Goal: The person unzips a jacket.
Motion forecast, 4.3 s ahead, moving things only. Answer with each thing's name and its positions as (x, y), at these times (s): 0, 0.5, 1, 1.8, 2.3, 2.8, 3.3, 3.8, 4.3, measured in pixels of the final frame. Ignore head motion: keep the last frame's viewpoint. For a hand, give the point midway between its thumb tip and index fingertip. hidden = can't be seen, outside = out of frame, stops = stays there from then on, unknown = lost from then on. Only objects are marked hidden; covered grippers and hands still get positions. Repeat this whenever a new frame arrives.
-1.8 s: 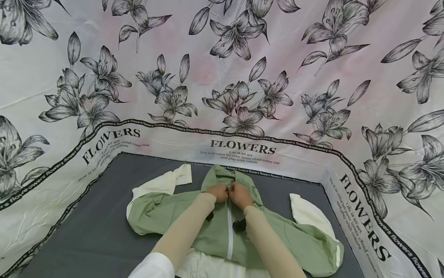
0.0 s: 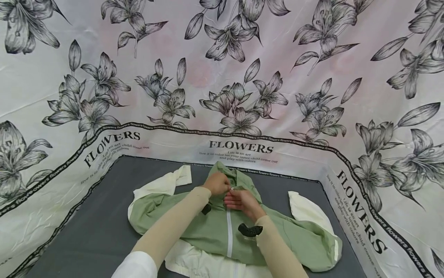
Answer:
left hand: (233, 189) (235, 185) (236, 182) (237, 176) (238, 175) (239, 173) (241, 168) (240, 165) (240, 161)
right hand: (231, 192) (233, 191) (234, 191) (235, 194) (235, 196) (236, 199) (237, 202) (238, 205) (239, 207)

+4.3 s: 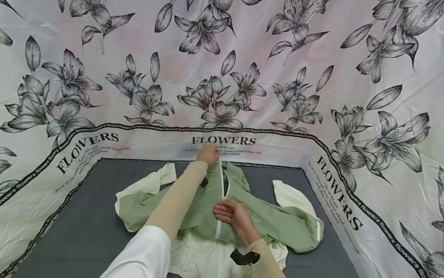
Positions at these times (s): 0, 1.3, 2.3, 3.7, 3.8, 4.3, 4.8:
left hand: (223, 156) (219, 144) (232, 165) (226, 196) (227, 195) (228, 188) (226, 178)

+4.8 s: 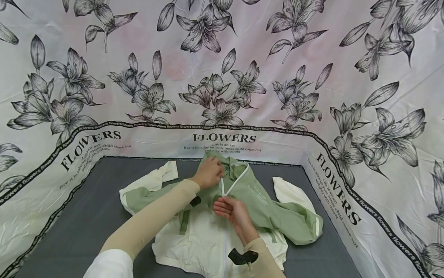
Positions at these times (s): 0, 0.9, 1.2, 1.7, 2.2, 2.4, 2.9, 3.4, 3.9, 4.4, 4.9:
left hand: (227, 175) (227, 169) (226, 169) (223, 166) (220, 162) (216, 159) (212, 154) (207, 151) (205, 151) (207, 147) (214, 145)
right hand: (223, 197) (225, 196) (225, 196) (226, 195) (225, 197) (225, 199) (223, 200) (224, 202) (224, 205) stops

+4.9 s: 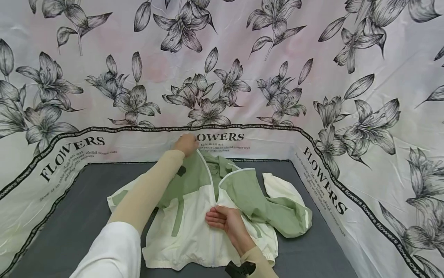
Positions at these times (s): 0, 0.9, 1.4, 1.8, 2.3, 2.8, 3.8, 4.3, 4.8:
left hand: (202, 145) (217, 196) (216, 194) (215, 191) (213, 183) (211, 176) (206, 168) (203, 164) (202, 163)

